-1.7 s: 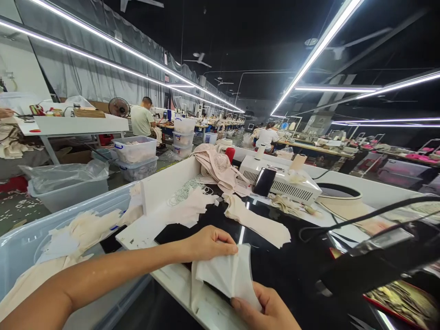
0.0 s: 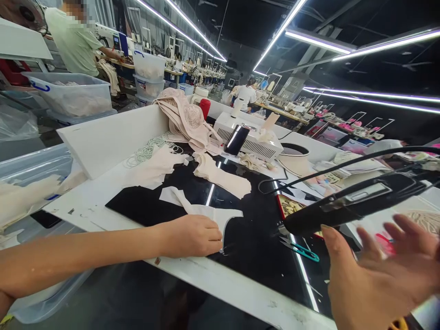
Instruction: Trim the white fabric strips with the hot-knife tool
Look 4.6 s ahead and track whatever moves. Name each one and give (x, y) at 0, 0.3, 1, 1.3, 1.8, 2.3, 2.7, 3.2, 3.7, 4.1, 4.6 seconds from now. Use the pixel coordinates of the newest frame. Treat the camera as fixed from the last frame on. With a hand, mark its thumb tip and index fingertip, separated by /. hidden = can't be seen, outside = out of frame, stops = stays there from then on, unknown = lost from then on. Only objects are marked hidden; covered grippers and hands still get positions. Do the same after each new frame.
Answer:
black hot-knife tool: (351, 202) (349, 207) (342, 227) (341, 232) (332, 228) (321, 225) (320, 227) (315, 229) (306, 227) (307, 225) (301, 222)

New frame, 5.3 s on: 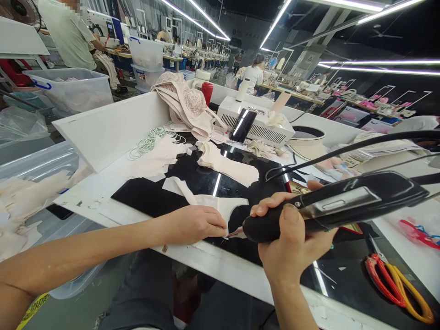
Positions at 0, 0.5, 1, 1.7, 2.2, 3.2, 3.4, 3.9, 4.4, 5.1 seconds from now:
white fabric piece: (208, 203) (208, 203) (207, 202) (213, 218) (209, 237) (206, 236) (206, 236) (206, 236) (206, 235) (210, 235)
black hot-knife tool: (333, 207) (333, 207) (333, 208) (367, 217) (363, 199) (347, 197) (346, 196) (348, 203) (348, 204) (340, 195)
left hand: (217, 231)/(228, 238) (217, 231)/(228, 238) (217, 231)/(227, 238) (210, 238)/(222, 245) (241, 228)/(248, 228) (236, 227)/(242, 224) (238, 227)/(242, 225) (235, 227)/(242, 225) (231, 224)/(237, 225) (228, 225)/(232, 224)
right hand: (282, 199)/(312, 185) (282, 198)/(312, 184) (283, 199)/(312, 186) (304, 206)/(332, 190) (323, 186)/(343, 185) (311, 186)/(332, 180) (308, 186)/(331, 178) (312, 192)/(338, 181) (310, 195)/(337, 183) (306, 185)/(334, 172)

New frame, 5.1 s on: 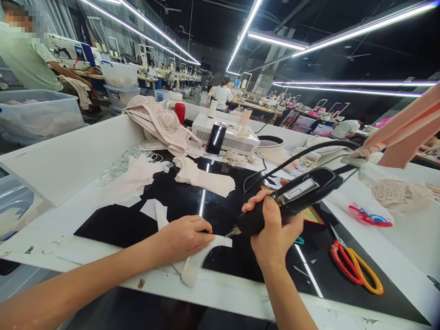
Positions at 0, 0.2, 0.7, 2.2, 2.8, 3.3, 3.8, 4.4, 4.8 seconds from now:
white fabric piece: (192, 257) (193, 257) (193, 257) (193, 257) (185, 231) (182, 226) (183, 230) (186, 227) (185, 226)
black hot-knife tool: (290, 200) (283, 198) (293, 202) (297, 211) (305, 222) (309, 228) (310, 231) (281, 208) (272, 205)
left hand: (210, 242)/(215, 240) (209, 242)/(215, 240) (208, 242)/(215, 240) (204, 239)/(215, 233) (189, 241)/(206, 246) (204, 250)/(202, 252) (210, 295)/(216, 254) (207, 296)/(217, 255) (205, 297)/(215, 256)
right hand: (264, 195)/(284, 180) (257, 194)/(277, 179) (265, 196)/(284, 187) (267, 205)/(289, 189) (270, 214)/(295, 198) (268, 219)/(294, 207) (270, 221)/(294, 208) (249, 205)/(268, 192) (243, 200)/(262, 186)

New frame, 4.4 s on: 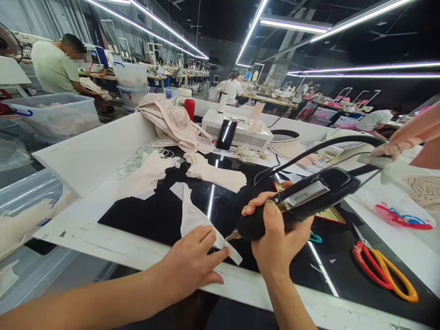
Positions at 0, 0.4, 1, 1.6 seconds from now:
black hot-knife tool: (299, 202) (288, 198) (293, 202) (285, 195)
left hand: (219, 286)/(228, 248) (217, 287)/(227, 249) (211, 276)/(219, 248) (209, 280)/(219, 249)
right hand: (264, 198)/(284, 185) (257, 193)/(278, 179) (255, 198)/(280, 188) (252, 192)/(274, 182)

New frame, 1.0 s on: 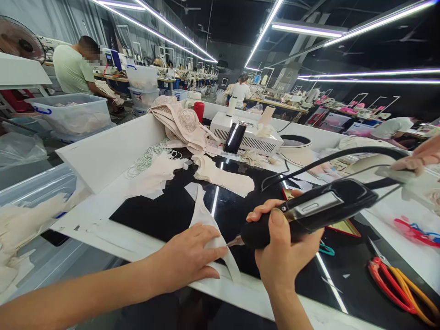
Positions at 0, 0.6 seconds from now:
black hot-knife tool: (309, 211) (301, 203)
right hand: (269, 204)/(294, 195) (265, 198)/(288, 188)

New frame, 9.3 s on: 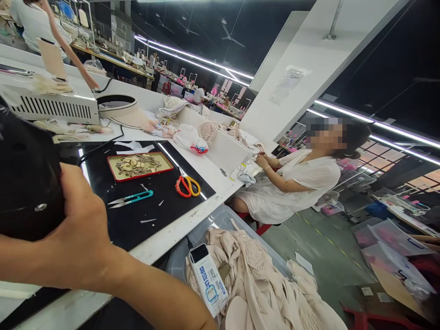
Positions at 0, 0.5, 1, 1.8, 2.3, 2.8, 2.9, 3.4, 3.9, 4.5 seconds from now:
white fabric piece: hidden hidden (10, 311) outside outside outside outside outside outside outside
black hot-knife tool: hidden hidden (30, 196) (69, 182) (73, 184) (77, 193) (78, 193) (80, 193) (90, 193) (78, 197)

